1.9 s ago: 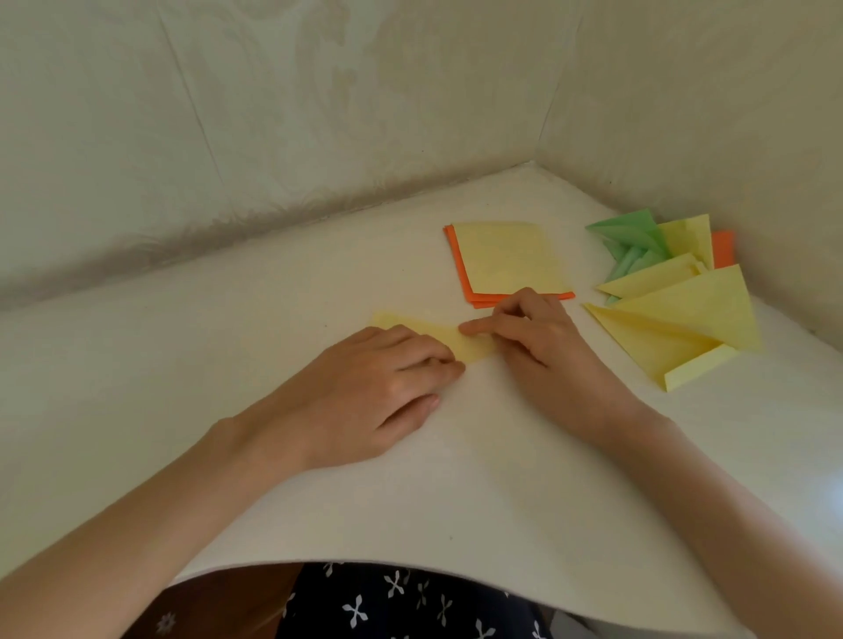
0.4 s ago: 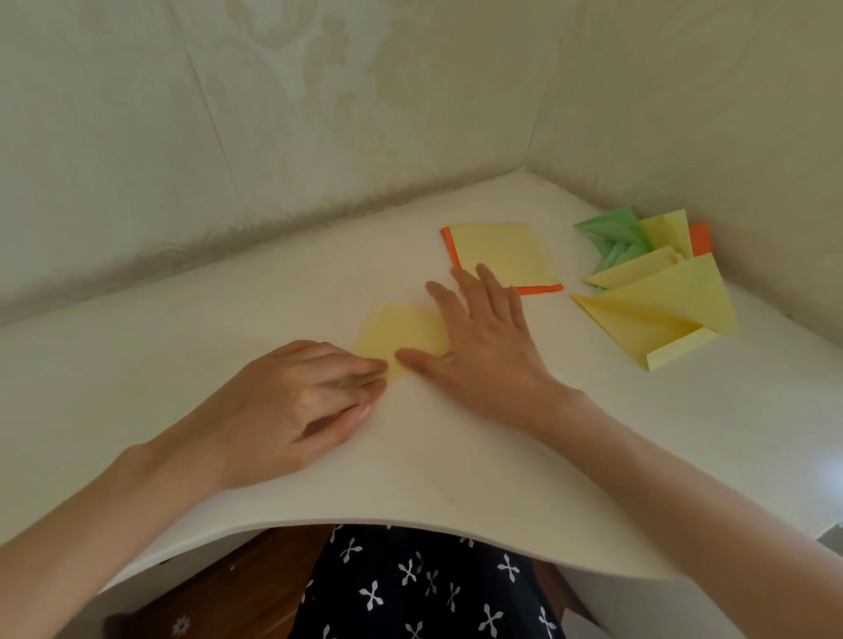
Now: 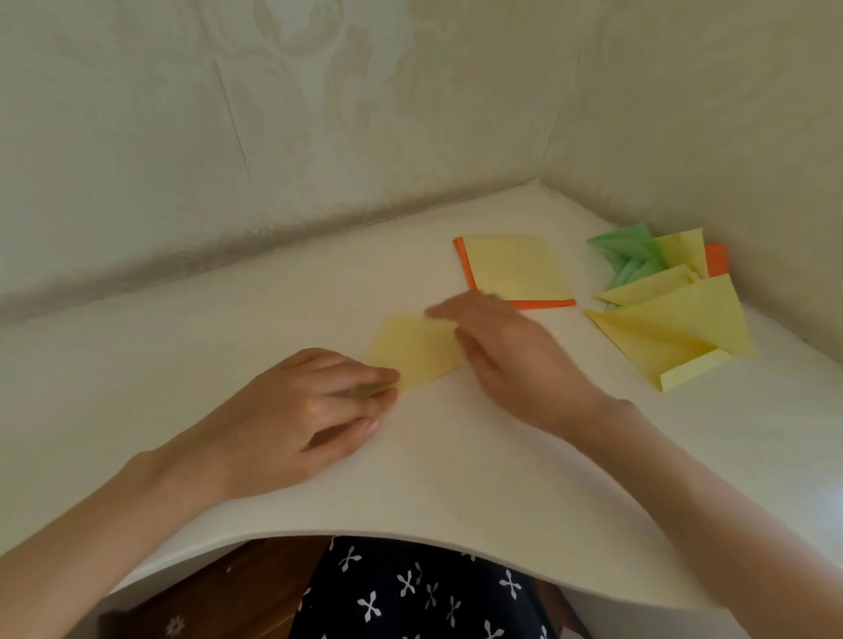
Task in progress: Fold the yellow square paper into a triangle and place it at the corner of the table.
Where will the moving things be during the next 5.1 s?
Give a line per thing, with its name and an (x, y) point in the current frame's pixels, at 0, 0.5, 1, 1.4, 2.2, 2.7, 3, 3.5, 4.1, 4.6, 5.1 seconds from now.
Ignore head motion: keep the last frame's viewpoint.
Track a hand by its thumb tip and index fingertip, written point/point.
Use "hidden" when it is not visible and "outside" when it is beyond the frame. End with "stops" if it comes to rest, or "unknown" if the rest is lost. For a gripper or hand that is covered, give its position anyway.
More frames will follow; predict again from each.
yellow paper folded into a triangle: (415, 347) (400, 351) (431, 376) (441, 391) (442, 394) (440, 398) (429, 396) (384, 370) (442, 387) stops
left hand: (377, 418)/(396, 398) (339, 364)/(335, 372) (385, 360)/(370, 320) (351, 391)/(369, 385) (330, 395)/(363, 390) (327, 387)/(354, 374) (333, 383)/(350, 371) (333, 386)/(349, 377) (376, 353)/(378, 339) (371, 349)/(369, 348) (336, 372)/(370, 362)
right hand: (462, 333)/(430, 310) (410, 364)/(417, 353) (390, 350)/(368, 320) (365, 351)/(356, 354) (375, 347)/(368, 357) (375, 346)/(367, 358) (401, 353)/(374, 357) (401, 350)/(374, 346) (402, 345)/(387, 326) (423, 341)/(410, 327) (470, 369)/(439, 352)

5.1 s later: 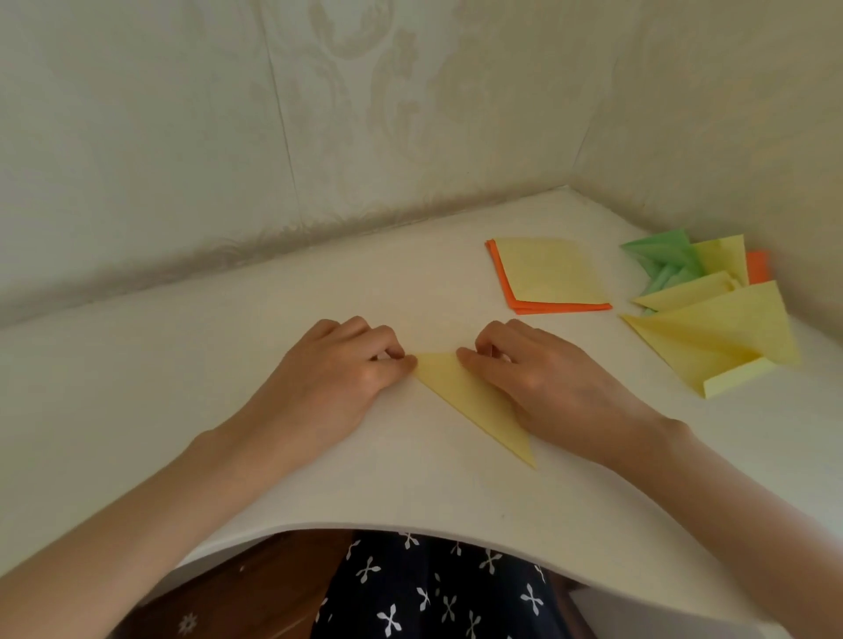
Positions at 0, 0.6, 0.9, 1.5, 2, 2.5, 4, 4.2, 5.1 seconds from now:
yellow paper folded into a triangle: (477, 393) (479, 392) (463, 386) (442, 378) (450, 354) (453, 359) (476, 379) (495, 369) (504, 330)
left hand: (375, 367)/(407, 359) (377, 377)/(396, 366) (376, 392)/(389, 375) (375, 381)/(370, 367) (439, 316)/(412, 264) (446, 317)/(448, 291) (479, 309)/(490, 263) (454, 328)/(471, 288) (423, 310)/(438, 300)
right hand: (507, 370)/(475, 352) (538, 377)/(486, 350) (511, 376)/(484, 344) (487, 392)/(464, 367) (475, 311)/(466, 318) (477, 303)/(468, 297) (482, 323)/(463, 312) (500, 305)/(496, 287) (510, 314)/(500, 299)

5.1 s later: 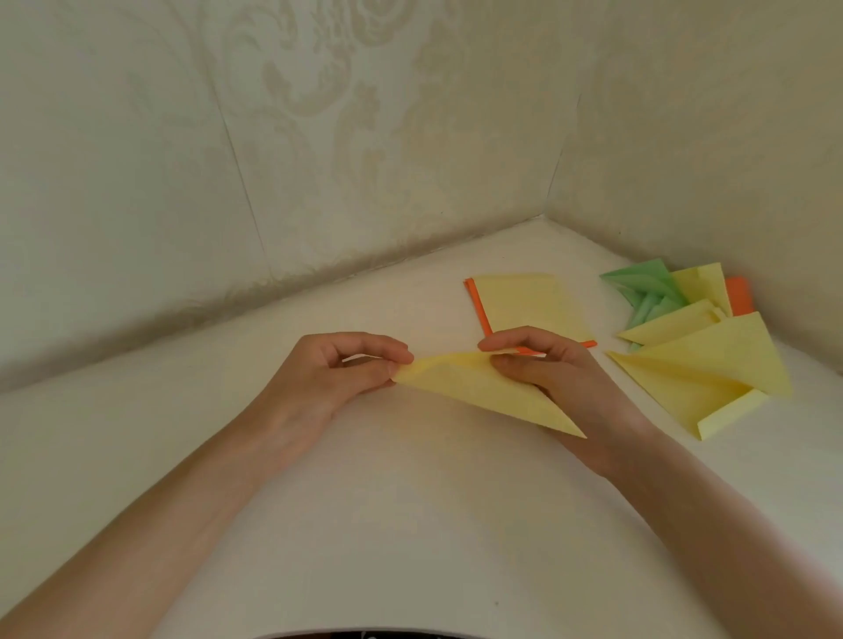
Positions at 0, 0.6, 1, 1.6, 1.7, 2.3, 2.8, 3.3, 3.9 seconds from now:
yellow paper folded into a triangle: (485, 386) (486, 415) (495, 434) (491, 407) (490, 416) (474, 434) (480, 429) (487, 456) (550, 368)
left hand: (398, 371)/(412, 359) (409, 396)/(412, 376) (418, 412)/(435, 402) (406, 368)/(409, 349) (408, 373)/(410, 358) (390, 419)/(412, 412) (411, 439)/(431, 430) (441, 396)/(420, 349) (512, 310)/(506, 309)
right hand: (491, 365)/(478, 352) (476, 358)/(483, 366) (467, 385)/(453, 394) (537, 302)/(462, 362) (484, 346)/(468, 369) (491, 410)/(433, 416) (557, 425)/(503, 440) (475, 419)/(481, 410) (548, 316)/(538, 310)

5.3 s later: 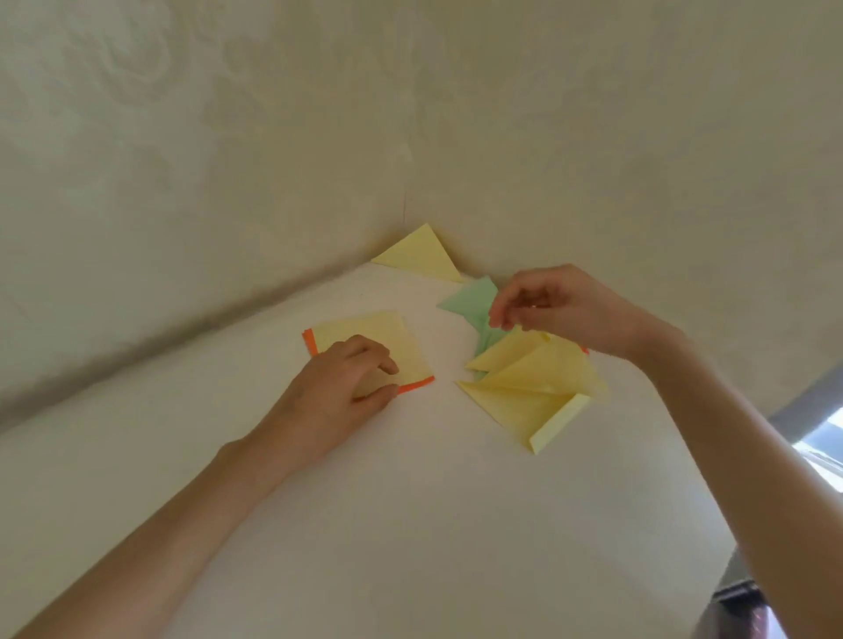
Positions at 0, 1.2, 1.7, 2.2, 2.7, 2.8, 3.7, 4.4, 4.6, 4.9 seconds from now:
yellow creased paper with folded flap: (540, 389) (532, 422) (517, 406) (529, 414) (532, 408) (529, 408) (526, 420) (435, 450) stops
left hand: (394, 387)/(396, 373) (505, 393)/(512, 357) (486, 390)/(499, 375) (507, 382)/(509, 374) (522, 416)/(519, 392) (528, 413)/(514, 375) (527, 404)/(478, 387) (435, 420)/(413, 403) (428, 421)/(407, 408) (425, 439)/(403, 426)
right hand: (510, 320)/(491, 322) (606, 380)/(574, 374) (578, 393)/(583, 381) (573, 395)/(556, 402) (569, 407)/(567, 389) (562, 410)/(565, 396) (569, 405)/(591, 415) (463, 489)/(457, 455) (473, 506)/(457, 479) (532, 453)/(515, 463)

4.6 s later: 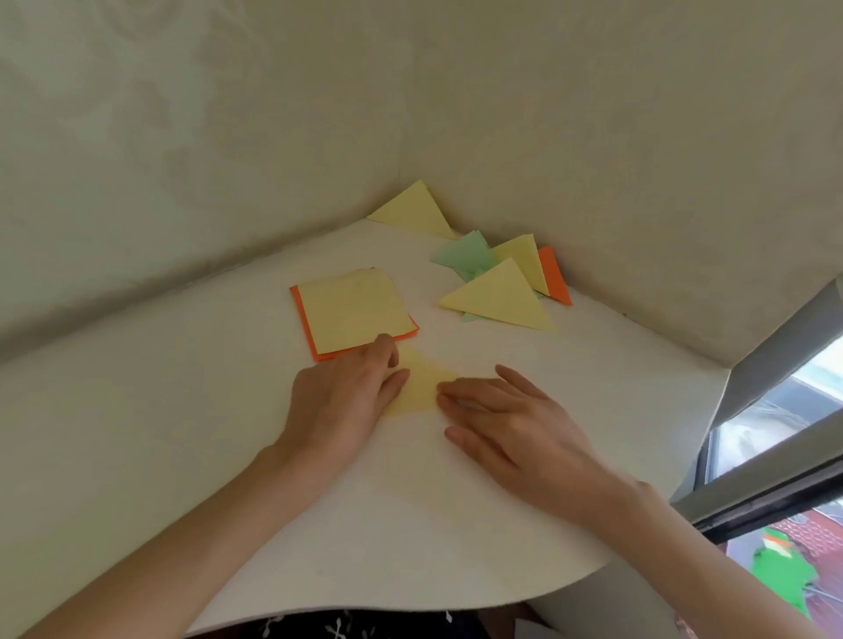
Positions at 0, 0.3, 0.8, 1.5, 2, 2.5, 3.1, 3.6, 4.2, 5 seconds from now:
yellow creased paper with folded flap: (419, 385) (424, 384) (392, 256) (390, 219) (389, 219) (399, 216) stops
yellow square paper sheet: (354, 311) (354, 311) (354, 311) (354, 311) (354, 311) (350, 311) (319, 316) (281, 330) (291, 346) (272, 362)
left hand: (411, 352)/(393, 342) (409, 370)/(389, 357) (365, 244)/(349, 277) (348, 289)/(350, 302) (318, 315)/(324, 324) (340, 353)/(335, 329) (306, 350)/(305, 347) (257, 317)/(250, 292) (274, 374)/(283, 352) (251, 369)/(222, 406)
right hand: (449, 423)/(438, 408) (504, 377)/(491, 392) (420, 252)/(425, 278) (421, 215)/(409, 204) (418, 211)/(398, 192) (375, 349)/(357, 321) (349, 327)/(349, 326) (342, 308)/(331, 293) (331, 351)/(329, 356) (304, 337)/(336, 349)

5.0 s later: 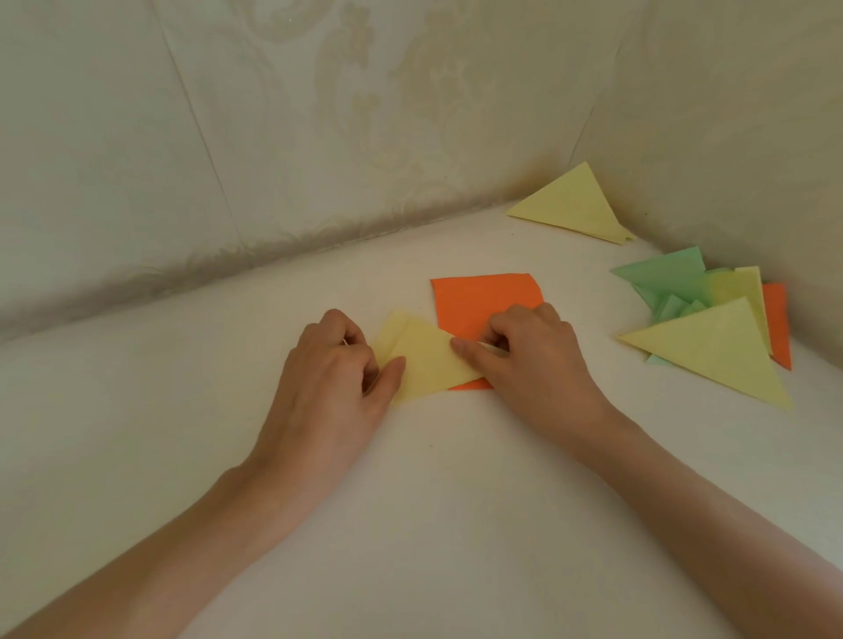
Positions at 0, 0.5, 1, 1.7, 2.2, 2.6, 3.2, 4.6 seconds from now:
yellow square paper sheet: (419, 357) (424, 359) (441, 355) (444, 354) (414, 364) (409, 375) (394, 363) (373, 361)
left hand: (397, 360)/(366, 397) (404, 364)/(391, 363) (424, 378)/(432, 372) (417, 386)/(447, 360) (348, 443)/(373, 410) (332, 414)/(381, 376) (363, 429)/(391, 406) (387, 437)/(393, 425)
right hand: (455, 334)/(492, 359) (455, 336)/(487, 356) (456, 351)/(500, 344) (468, 351)/(482, 333) (469, 351)/(477, 330) (471, 343)/(473, 322) (445, 402)/(430, 382) (411, 421)/(421, 413)

